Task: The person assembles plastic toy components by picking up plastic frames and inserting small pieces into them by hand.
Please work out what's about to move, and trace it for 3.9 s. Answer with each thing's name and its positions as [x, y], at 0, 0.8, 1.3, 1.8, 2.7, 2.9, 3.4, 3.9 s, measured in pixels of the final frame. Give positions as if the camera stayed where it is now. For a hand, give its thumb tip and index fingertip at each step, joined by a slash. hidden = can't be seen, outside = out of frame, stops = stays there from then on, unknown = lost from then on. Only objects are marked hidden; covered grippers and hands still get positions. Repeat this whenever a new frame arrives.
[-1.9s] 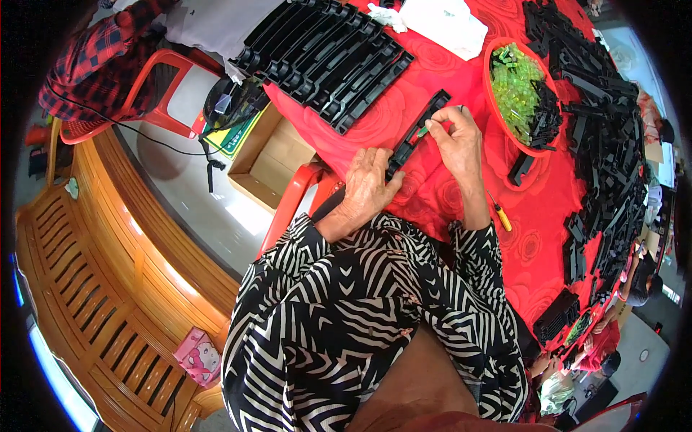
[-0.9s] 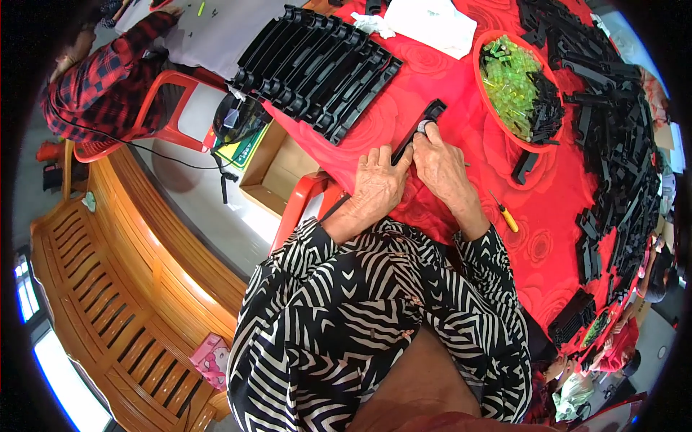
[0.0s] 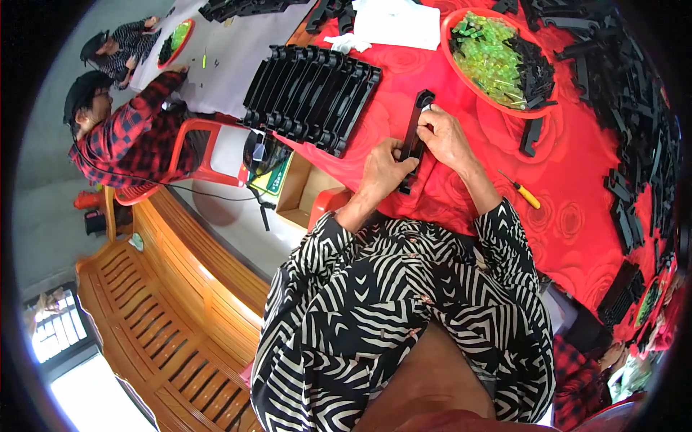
long black plastic frame: [415, 140] [407, 143] [400, 146] [399, 152] [393, 178] [394, 180] [400, 183] [400, 183]
left hand: [411, 160]/[399, 146] [408, 158]/[406, 150] [404, 144]/[395, 153] [403, 153]/[388, 158] [401, 188]/[396, 185] [402, 192]/[399, 192] [407, 195]/[402, 196] [408, 195]/[403, 196]
right hand: [421, 128]/[426, 129] [418, 139]/[418, 135] [414, 148]/[416, 144] [443, 131]/[433, 125] [419, 127]/[407, 127] [416, 131]/[405, 132] [414, 135]/[405, 141] [414, 133]/[405, 139]

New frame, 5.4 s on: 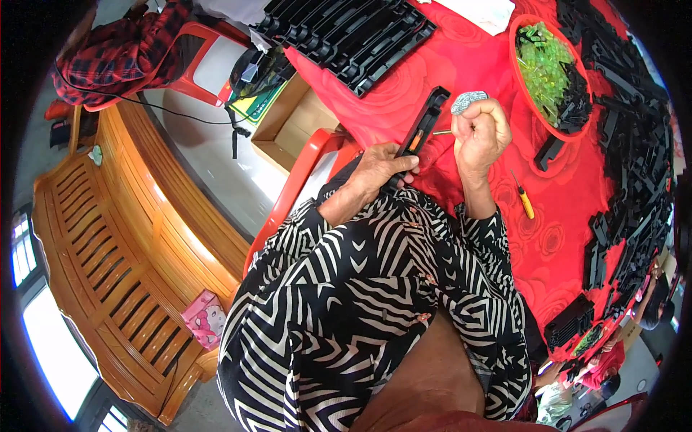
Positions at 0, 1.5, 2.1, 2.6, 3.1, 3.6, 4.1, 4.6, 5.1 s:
long black plastic frame: [416, 139] [419, 137] [428, 118] [423, 107] [432, 105] stops
small translucent green vial: [415, 141] [420, 139] [422, 125] [423, 111] [423, 112] [423, 112] [423, 112] [423, 112] hidden
thin metal rod: [446, 133] [434, 128] [494, 153] [488, 173] [459, 186] [452, 192] [449, 190] [447, 183] [450, 181]
left hand: [417, 159]/[413, 158] [423, 158]/[416, 160] [413, 136]/[410, 119] [385, 98]/[383, 96] [376, 124]/[374, 119] [405, 137]/[403, 108] [397, 131]/[396, 107] [393, 126]/[394, 104] [412, 107]/[408, 89]
right hand: [472, 111]/[468, 115] [458, 108]/[450, 112] [527, 138]/[526, 138] [515, 156]/[514, 157] [484, 163]/[484, 164] [473, 169]/[467, 169] [470, 167]/[465, 167] [467, 158]/[462, 159] [470, 153]/[465, 154]

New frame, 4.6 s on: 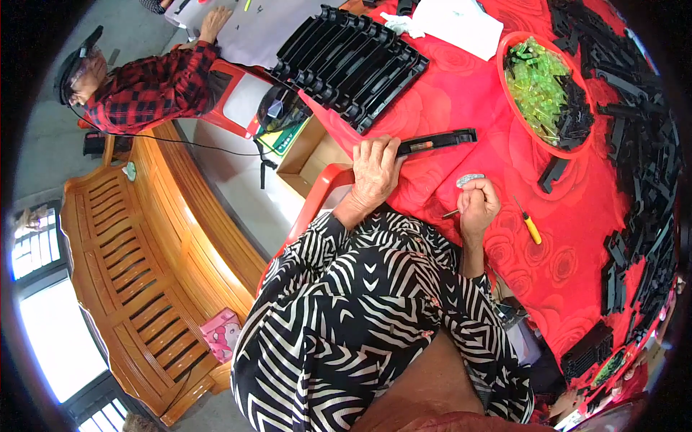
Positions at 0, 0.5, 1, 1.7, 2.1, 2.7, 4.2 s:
left hand: [401, 160]/[398, 139] [418, 141]/[412, 123] [433, 176]/[433, 163] [440, 198]/[436, 171] [456, 179]/[430, 132] [448, 170]/[432, 133] [434, 174]/[442, 151]

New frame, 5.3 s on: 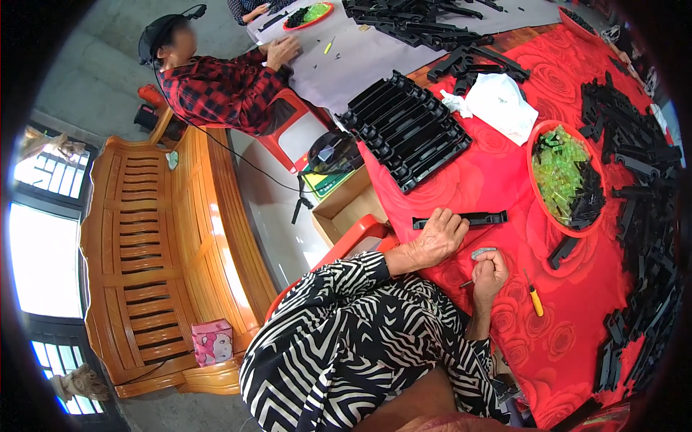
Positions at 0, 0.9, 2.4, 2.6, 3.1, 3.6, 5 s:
long black plastic frame: [463, 219] [463, 219] [472, 262] [475, 293] [457, 313] [450, 315] [455, 234]
small translucent green vial: hidden hidden [475, 253] [482, 278] [466, 298] hidden [455, 231]
thin metal rod: [468, 284] [468, 284] [483, 290] [490, 307] [476, 320] [463, 322] [510, 303]
left hand: [458, 237]/[463, 221] [458, 246]/[468, 227] [444, 259]/[448, 241] [450, 276]/[456, 260] [455, 294]/[456, 283] [457, 301]/[456, 289] [446, 238]/[440, 244]
right hand: [484, 260]/[479, 260] [483, 261]/[478, 261] [530, 269]/[527, 254] [551, 288]/[543, 266] [531, 293]/[525, 277] [506, 295]/[503, 278] [546, 264]/[543, 260]

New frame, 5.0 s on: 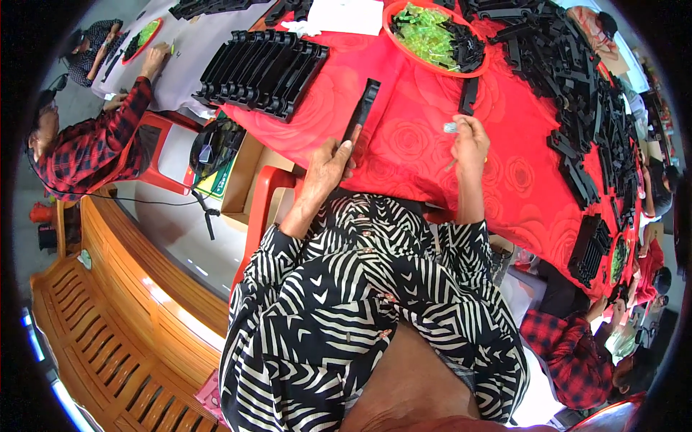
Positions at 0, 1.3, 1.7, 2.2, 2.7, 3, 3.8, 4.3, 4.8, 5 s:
long black plastic frame: [356, 126] [370, 143] [374, 141] [375, 140] [381, 132] [381, 130] [390, 134] [398, 142] stops
small translucent green vial: [356, 133] [370, 149] [373, 146] [374, 145] [382, 137] [382, 135] [390, 140] [397, 148] stops
thin metal rod: [451, 165] [438, 119] stops
small black plastic clip: hidden hidden [477, 56] [429, 78] [397, 154] [395, 160] [390, 164] [394, 169] [404, 153] [408, 156]
left hand: [351, 143]/[349, 154] [363, 160]/[365, 165] [366, 158]/[367, 164] [367, 157]/[369, 162] [375, 149]/[375, 157] [376, 148]/[380, 156] [383, 155]/[383, 158] [388, 162]/[389, 165] [388, 163]/[380, 158] [390, 165]/[383, 159]
right hand: [462, 118]/[457, 117] [469, 66]/[474, 59] [470, 53]/[478, 56] [437, 78]/[432, 73] [395, 156]/[395, 151] [393, 164]/[393, 156] [394, 167]/[386, 153] [394, 174]/[389, 161] [419, 152]/[419, 141] [423, 154]/[422, 146]

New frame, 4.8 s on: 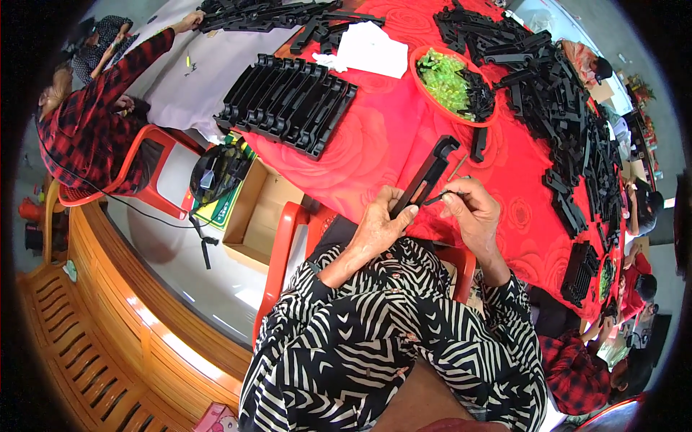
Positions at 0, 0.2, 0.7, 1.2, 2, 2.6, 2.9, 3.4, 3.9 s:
small black plastic clip: [435, 199] [435, 200] [442, 197] [432, 201] [432, 201] [426, 191] [425, 194] [420, 192] [419, 192]
right hand: [448, 198]/[448, 188] [449, 199]/[449, 192] [455, 196]/[459, 188] [446, 194]/[451, 190] [449, 194]/[454, 188] [442, 185]/[443, 178] [440, 182]/[440, 178] [434, 182]/[431, 180] [435, 180]/[434, 179]

